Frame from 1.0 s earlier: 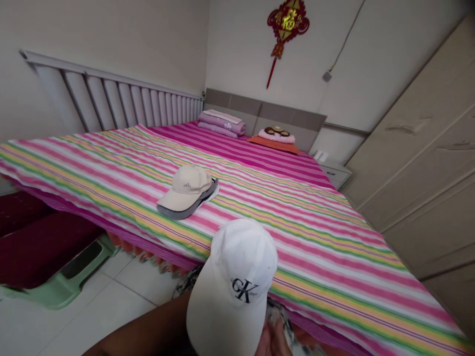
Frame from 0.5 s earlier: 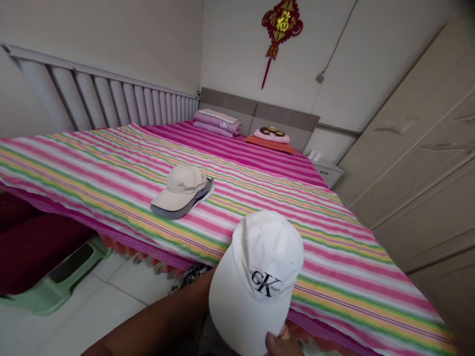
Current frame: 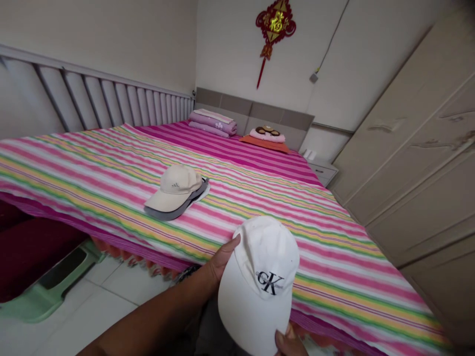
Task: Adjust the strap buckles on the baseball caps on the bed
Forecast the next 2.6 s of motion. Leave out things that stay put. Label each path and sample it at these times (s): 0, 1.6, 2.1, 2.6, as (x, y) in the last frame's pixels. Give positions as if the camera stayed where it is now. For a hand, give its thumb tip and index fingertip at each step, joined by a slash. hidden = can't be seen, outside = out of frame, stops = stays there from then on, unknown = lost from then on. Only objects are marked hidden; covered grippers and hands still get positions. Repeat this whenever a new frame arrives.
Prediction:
white CK baseball cap: (260, 281) (329, 219) (327, 224) (325, 228)
right hand: (278, 329)/(266, 302) (337, 244)/(340, 244) unknown

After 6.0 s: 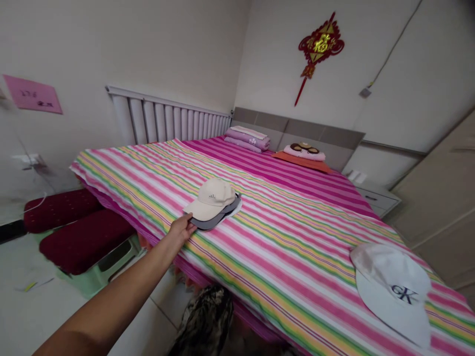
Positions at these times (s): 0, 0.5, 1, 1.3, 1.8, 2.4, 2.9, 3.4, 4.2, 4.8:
nested beige and gray caps: (212, 202) (208, 195) (205, 190) (201, 180) (213, 183) (215, 206) stops
dark navy baseball cap: (230, 207) (230, 207) (220, 200) (213, 195) (271, 216) (272, 245) (248, 307) (255, 338) (248, 346) outside
left hand: (193, 214)/(190, 215) (187, 209)/(187, 203) (186, 209)/(186, 203) (180, 201)/(178, 194) (189, 202)/(191, 196) (215, 229)/(220, 232) (235, 261)/(241, 259) (244, 268)/(247, 265) (258, 276)/(259, 273) (258, 284)/(265, 274)

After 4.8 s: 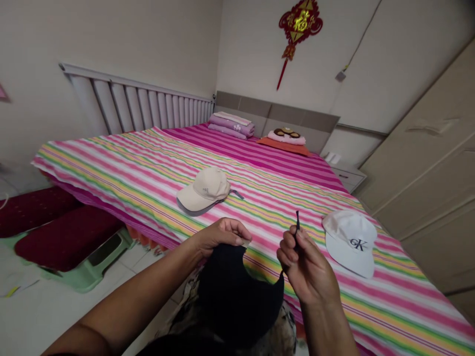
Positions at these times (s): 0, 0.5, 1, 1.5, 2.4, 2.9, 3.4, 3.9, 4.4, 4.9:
dark navy baseball cap: (237, 299) (238, 287) (226, 290) (226, 293) (224, 288) (227, 301) (224, 295) (224, 297) stops
left hand: (243, 244)/(249, 237) (244, 247)/(248, 234) (236, 256)/(249, 245) (245, 253)/(247, 244) (237, 232)/(240, 232) (239, 235)/(245, 236) (238, 236)/(242, 237) (237, 239)/(244, 238) (239, 244)/(243, 238) (239, 246)/(244, 237)
right hand: (297, 233)/(294, 231) (297, 231)/(295, 230) (263, 241)/(264, 248) (249, 250)/(251, 255) (255, 242)/(252, 253) (253, 240)/(247, 248) (247, 245)/(243, 259) (246, 245)/(243, 259) (249, 241)/(247, 256) (245, 243)/(249, 258)

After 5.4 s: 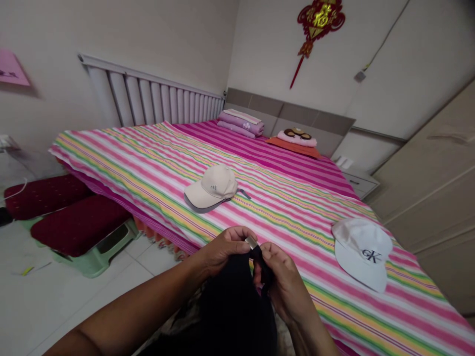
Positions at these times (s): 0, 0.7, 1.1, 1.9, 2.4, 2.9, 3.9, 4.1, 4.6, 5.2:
left hand: (252, 249)/(256, 239) (254, 253)/(256, 244) (247, 246)/(250, 238) (253, 254)/(254, 243) (252, 258)/(256, 247) (250, 239)/(253, 244) (250, 254)/(254, 248) (240, 233)/(253, 245) (256, 250)/(248, 252) (250, 254)/(248, 250)
right hand: (261, 246)/(260, 259) (257, 256)/(259, 266) (260, 257)/(260, 269) (259, 249)/(259, 263) (256, 253)/(259, 263) (258, 256)/(260, 270) (262, 254)/(263, 275) (259, 257)/(263, 274) (258, 255)/(261, 269) (259, 253)/(263, 269)

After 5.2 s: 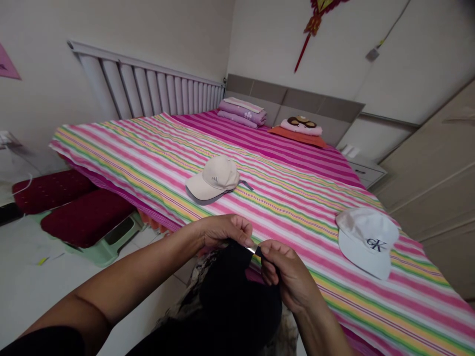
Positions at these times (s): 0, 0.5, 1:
dark navy baseball cap: (239, 295) (240, 296) (241, 284)
left hand: (252, 245)/(250, 240) (252, 245)/(250, 247) (245, 228)/(242, 231)
right hand: (261, 243)/(265, 259) (264, 243)/(266, 258) (282, 281)/(269, 269)

